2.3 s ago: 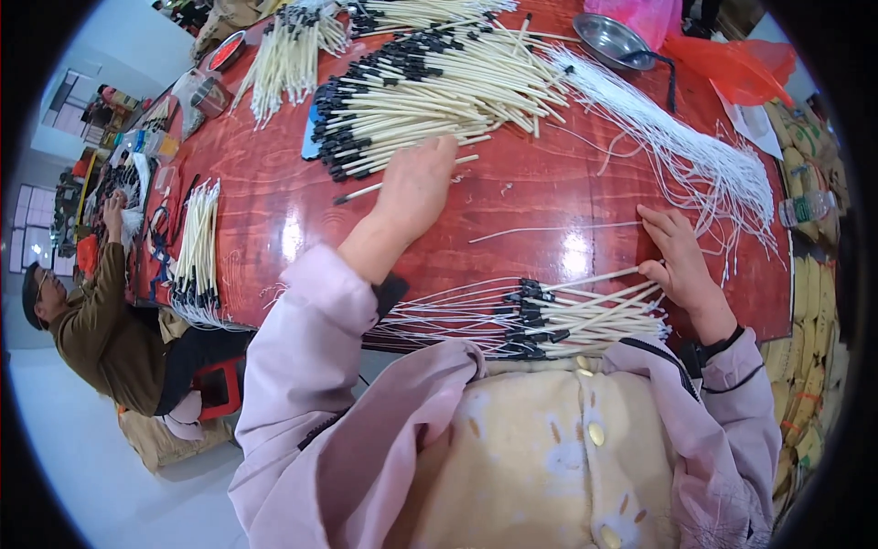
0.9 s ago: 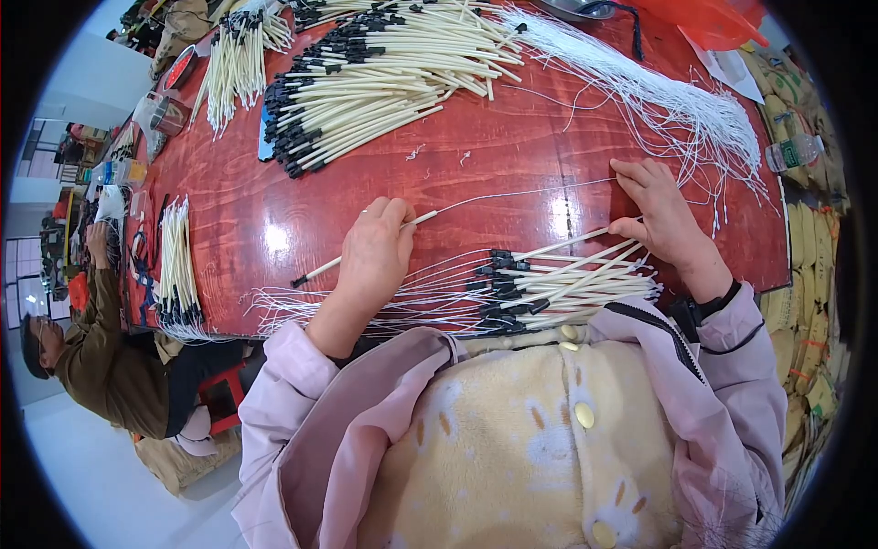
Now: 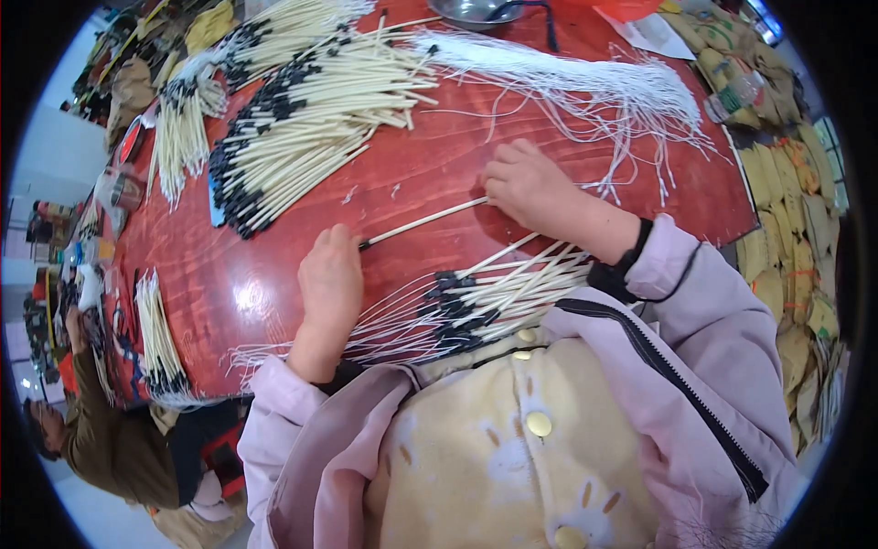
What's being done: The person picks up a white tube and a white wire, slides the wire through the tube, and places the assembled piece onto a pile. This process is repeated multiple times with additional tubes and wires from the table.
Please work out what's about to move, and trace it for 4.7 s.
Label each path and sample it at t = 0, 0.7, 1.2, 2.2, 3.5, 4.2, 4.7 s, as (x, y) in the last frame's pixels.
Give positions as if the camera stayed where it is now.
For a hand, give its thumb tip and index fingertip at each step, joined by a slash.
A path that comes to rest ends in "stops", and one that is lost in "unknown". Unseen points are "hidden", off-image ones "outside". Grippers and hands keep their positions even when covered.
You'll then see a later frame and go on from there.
white tube with black tip: (425, 221) (511, 241) (503, 254) stops
white tube with black tip: hidden hidden hidden hidden (292, 274) (310, 287) (319, 264)
thin white wire: (425, 221) (381, 312) hidden hidden hidden hidden hidden
thin white wire: hidden hidden (488, 114) (446, 199) stops
left hand: (359, 239)/(346, 240) (232, 354)/(221, 343) (499, 141)/(488, 132) (356, 228)/(348, 223) (308, 254)/(308, 246) (323, 271)/(324, 261) (339, 246)/(339, 237)
right hand: (498, 207)/(492, 194) (594, 244)/(595, 221) (572, 203)/(561, 167) (534, 251)/(521, 176) (542, 235)/(538, 179) stops

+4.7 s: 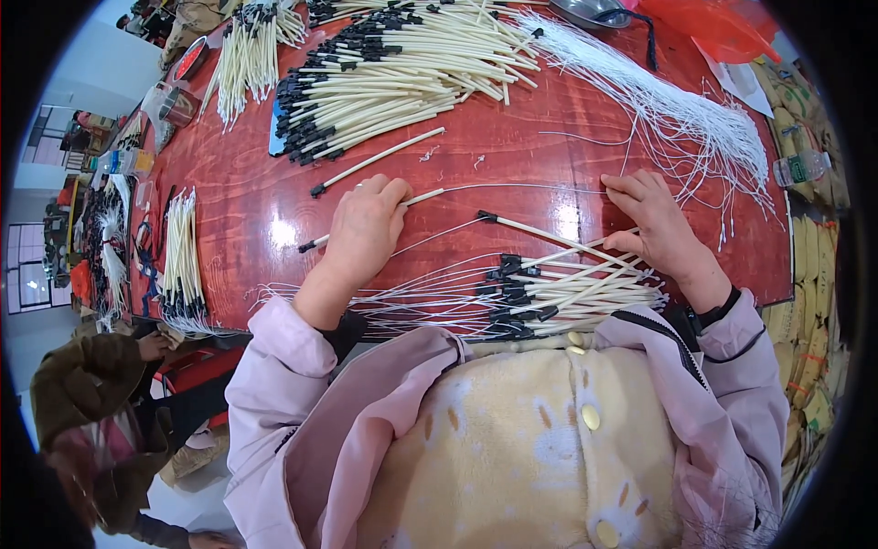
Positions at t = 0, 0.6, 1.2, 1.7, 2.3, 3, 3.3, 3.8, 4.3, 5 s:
white tube with black tip: (370, 218) (498, 187) (522, 189) (575, 243) (557, 252) stops
thin white wire: (524, 185) (498, 186) (406, 200) (439, 274) hidden hidden hidden hidden hidden hidden
thin white wire: hidden hidden hidden hidden (644, 175) (600, 162) (580, 188) (595, 176) (540, 198) (512, 201)
left hand: (402, 205)/(404, 197) (525, 201)/(522, 186) (327, 204)/(317, 205) (326, 255)/(306, 217) (526, 277)/(519, 257) (548, 192)/(549, 178) (489, 226)/(489, 213) (565, 201)/(562, 195) (464, 233)/(467, 226) (414, 194)/(404, 181)
right hand: (604, 250)/(615, 190) (591, 222)/(598, 151) (607, 202)/(614, 198) (662, 282)/(668, 259) (650, 210)/(646, 187) (622, 160)/(627, 129) (602, 198)/(593, 157) (620, 194)/(606, 149) (583, 221)/(575, 166) (605, 236)/(601, 189)

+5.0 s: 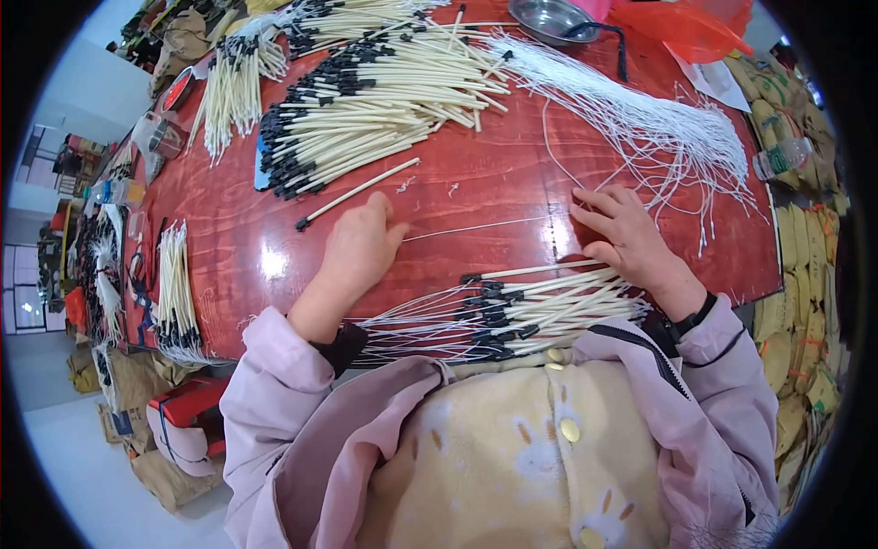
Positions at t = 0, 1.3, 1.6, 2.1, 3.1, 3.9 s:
white tube with black tip: hidden (333, 267) (337, 265) (457, 221) (535, 217) (540, 243)
thin white wire: (491, 225) (493, 224) (495, 225) (460, 220) (401, 231) hidden
thin white wire: (547, 141) (547, 141) (547, 141) (547, 141) hidden (551, 166)
left hand: (397, 223)/(387, 211) (357, 254)/(356, 249) (363, 252)/(362, 246) (502, 231)/(500, 217) (186, 286)/(184, 286) (575, 205)/(578, 195)
right hand: (584, 253)/(579, 206) (586, 245)/(580, 208) (585, 245)/(581, 209) (545, 271)/(540, 196) (614, 223)/(622, 210) (593, 290)/(600, 225)

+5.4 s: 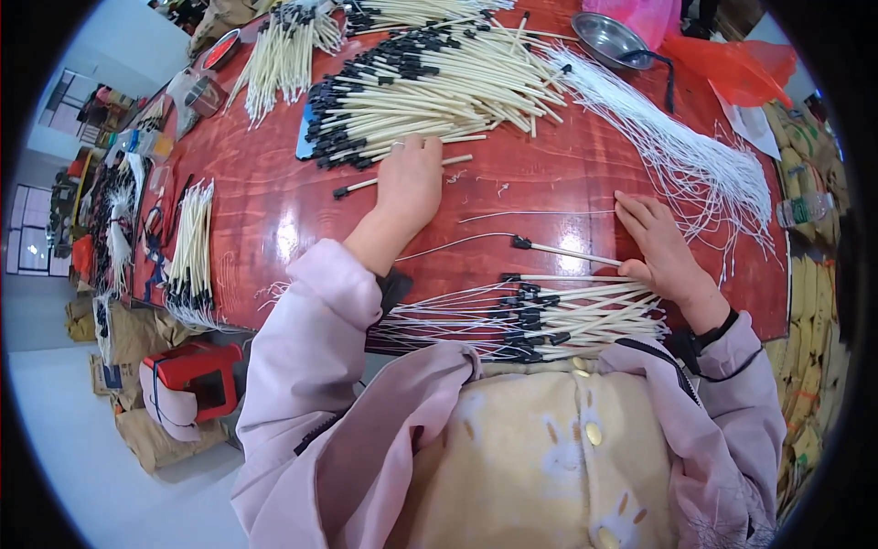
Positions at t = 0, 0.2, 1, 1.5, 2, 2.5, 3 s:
white tube with black tip: (403, 173) (402, 178) (413, 204) (421, 222) (527, 198) (533, 206) (593, 257)
thin white wire: (538, 211) (540, 212) (540, 210) (553, 205) (524, 199) (507, 201) (447, 245)
right hand: (614, 274)/(623, 205) (614, 273)/(623, 205) (602, 275)/(620, 205) (602, 277)/(622, 205) (590, 231)/(594, 179) (599, 205)/(602, 200) (672, 295)/(676, 269)

